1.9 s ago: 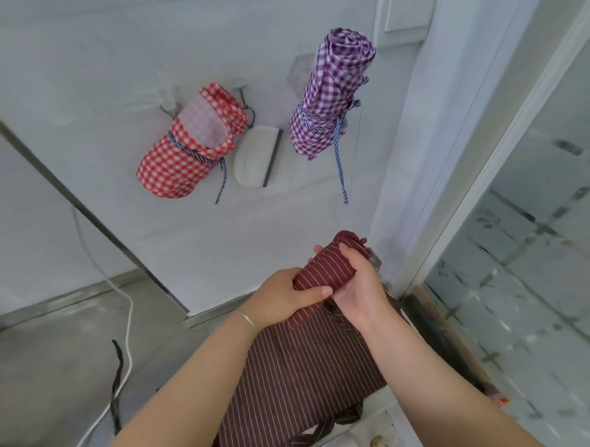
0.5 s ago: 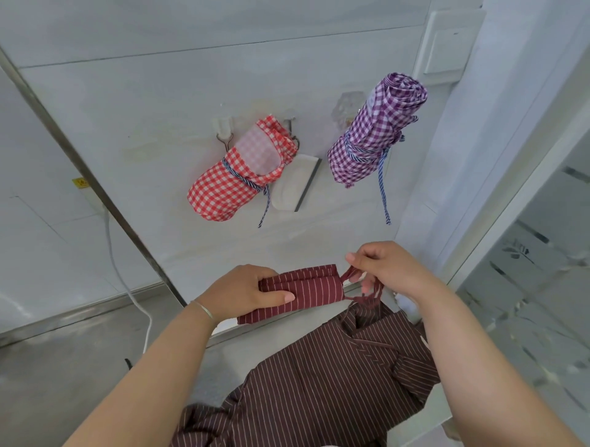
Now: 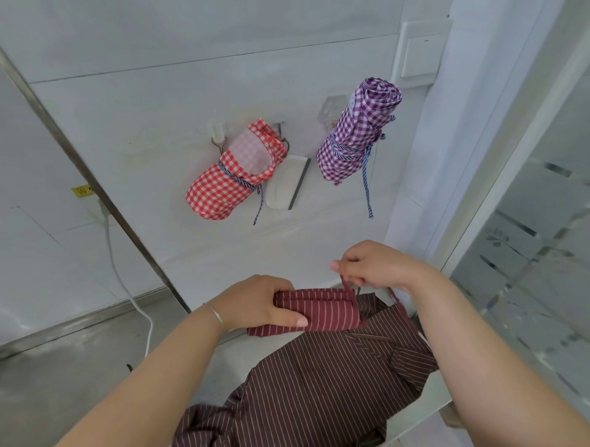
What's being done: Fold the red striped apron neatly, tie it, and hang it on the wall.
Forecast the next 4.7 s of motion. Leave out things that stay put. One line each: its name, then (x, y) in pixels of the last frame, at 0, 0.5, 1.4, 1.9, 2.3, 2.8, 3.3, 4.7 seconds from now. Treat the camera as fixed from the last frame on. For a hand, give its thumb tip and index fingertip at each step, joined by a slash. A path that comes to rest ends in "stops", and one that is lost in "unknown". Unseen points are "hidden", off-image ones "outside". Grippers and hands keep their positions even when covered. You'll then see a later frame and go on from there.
red striped apron: (306, 311) (328, 320) (296, 294) (323, 324) (304, 289) (313, 265) (343, 272) (313, 404)
left hand: (309, 320)/(297, 310) (321, 293)/(303, 314) (278, 269)/(269, 295) (313, 291)/(300, 309) (289, 261)/(282, 286) (274, 254)/(285, 279) (306, 264)/(324, 278) (319, 392)/(326, 391)
right hand: (327, 262)/(350, 281) (284, 282)/(297, 294) (328, 253)/(329, 269) (318, 304)/(323, 325) (304, 266)/(312, 290) (321, 283)/(330, 298) (342, 286)/(354, 291) (325, 391)/(331, 388)

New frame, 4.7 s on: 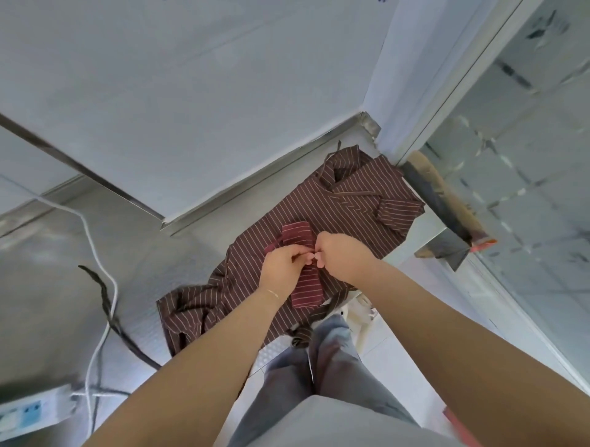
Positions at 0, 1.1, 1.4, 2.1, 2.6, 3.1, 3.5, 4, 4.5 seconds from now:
red striped apron: (302, 265) (306, 269) (308, 267) (307, 266) (310, 265) (306, 262) (305, 263) (310, 270) (307, 279)
right hand: (315, 252)/(320, 249) (323, 249)/(309, 245) (317, 250)/(307, 242) (315, 247)/(307, 248) (320, 251)/(315, 256) (312, 249)/(317, 255) (328, 237)/(346, 250) (319, 237)/(330, 247) (337, 242)/(346, 251)

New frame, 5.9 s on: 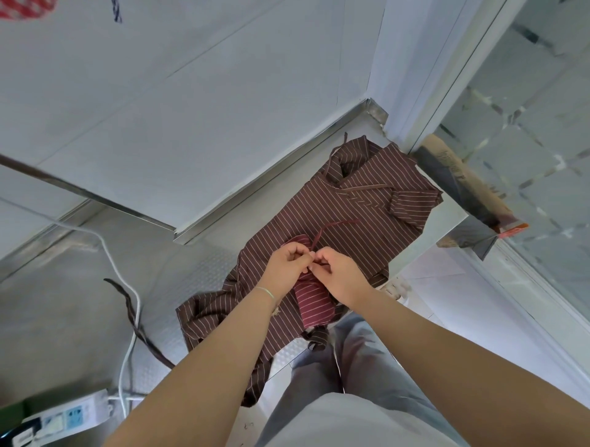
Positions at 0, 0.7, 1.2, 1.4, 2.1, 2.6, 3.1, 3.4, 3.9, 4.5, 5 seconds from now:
red striped apron: (309, 284) (310, 286) (311, 289) (311, 287) (308, 289) (313, 274) (309, 193) (281, 94) hidden hidden hidden
left hand: (311, 255)/(313, 257) (304, 249)/(303, 249) (312, 273)/(307, 275) (305, 275)/(298, 281) (291, 273)/(288, 270) (305, 245)/(315, 248) (296, 192)/(298, 161) (271, 77)/(267, 41) unknown
right hand: (309, 265)/(310, 263) (309, 273)/(305, 274) (313, 270)/(306, 273) (316, 267)/(320, 271) (317, 264)/(324, 274) (301, 242)/(319, 250) (334, 139)/(275, 165) outside/(253, 73) unknown

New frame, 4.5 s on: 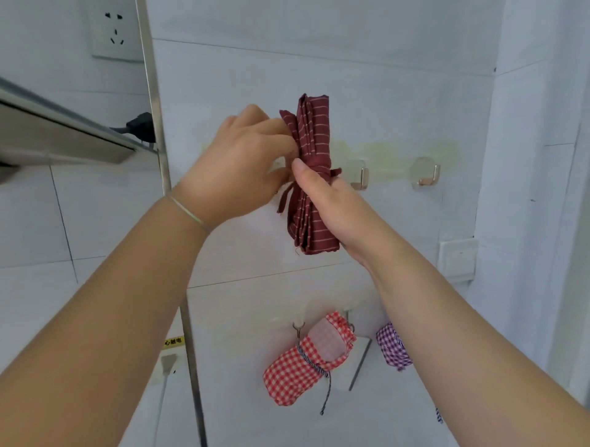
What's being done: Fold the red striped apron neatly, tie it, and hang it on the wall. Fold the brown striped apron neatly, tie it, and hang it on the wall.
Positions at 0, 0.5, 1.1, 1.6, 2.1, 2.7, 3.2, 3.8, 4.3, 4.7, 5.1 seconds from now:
red striped apron: (311, 170) (286, 164) (285, 191) (273, 194) stops
left hand: (288, 167)/(288, 166) (255, 161)/(258, 168) (246, 177)/(256, 184) (325, 265)/(342, 263) outside outside outside outside outside outside outside
right hand: (287, 159)/(280, 183) (255, 164)/(297, 162) (244, 233)/(281, 210) (328, 270)/(323, 279) outside outside outside outside outside outside outside

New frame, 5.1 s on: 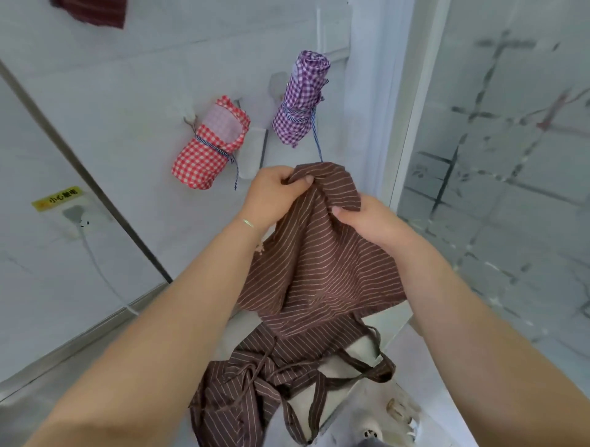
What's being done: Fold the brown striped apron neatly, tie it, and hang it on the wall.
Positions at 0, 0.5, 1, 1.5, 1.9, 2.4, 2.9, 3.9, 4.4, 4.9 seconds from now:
brown striped apron: (323, 258) (426, 219) (428, 171) (505, 209) (476, 212) (488, 214) (501, 207) (493, 204) (507, 205) (495, 210)
left hand: (310, 178)/(311, 183) (402, 120)/(396, 116) (303, 80)/(303, 83) (362, 129)/(341, 141) (405, 105)/(427, 79) (444, 96)/(404, 76) (413, 99)/(373, 101) (439, 106)/(448, 106) (443, 93)/(436, 96) (432, 85)/(427, 90)
right hand: (330, 206)/(326, 203) (393, 101)/(384, 98) (558, 14)/outside (449, 113)/(455, 129) (416, 123)/(402, 112) (440, 126)/(406, 88) (417, 117)/(405, 128) (463, 80)/(469, 88) (443, 104)/(436, 101) (446, 93)/(438, 99)

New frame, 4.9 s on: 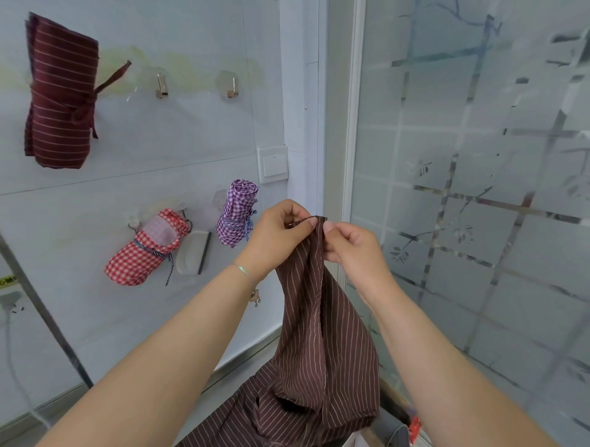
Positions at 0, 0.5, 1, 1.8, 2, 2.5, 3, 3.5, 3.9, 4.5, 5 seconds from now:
brown striped apron: (323, 332) (333, 307) (353, 293) (335, 287) (334, 298) (315, 301) (287, 303) (285, 347) (273, 379) (227, 407) (219, 438)
left hand: (313, 219)/(310, 222) (308, 255)/(292, 254) (297, 216)/(267, 228) (253, 224)/(223, 212) (323, 199)/(318, 179) (319, 179)/(320, 191) (232, 160)/(236, 160) (131, 292)/(131, 289) (120, 337)/(125, 341) outside outside
right hand: (320, 226)/(311, 231) (383, 190)/(385, 191) (434, 184)/(432, 190) (375, 167)/(371, 171) (334, 187)/(334, 190) (328, 212)/(332, 209) (336, 295)/(341, 315) (342, 309)/(359, 317) (317, 298)/(324, 293) (305, 401)/(299, 403) (282, 406)/(290, 413)

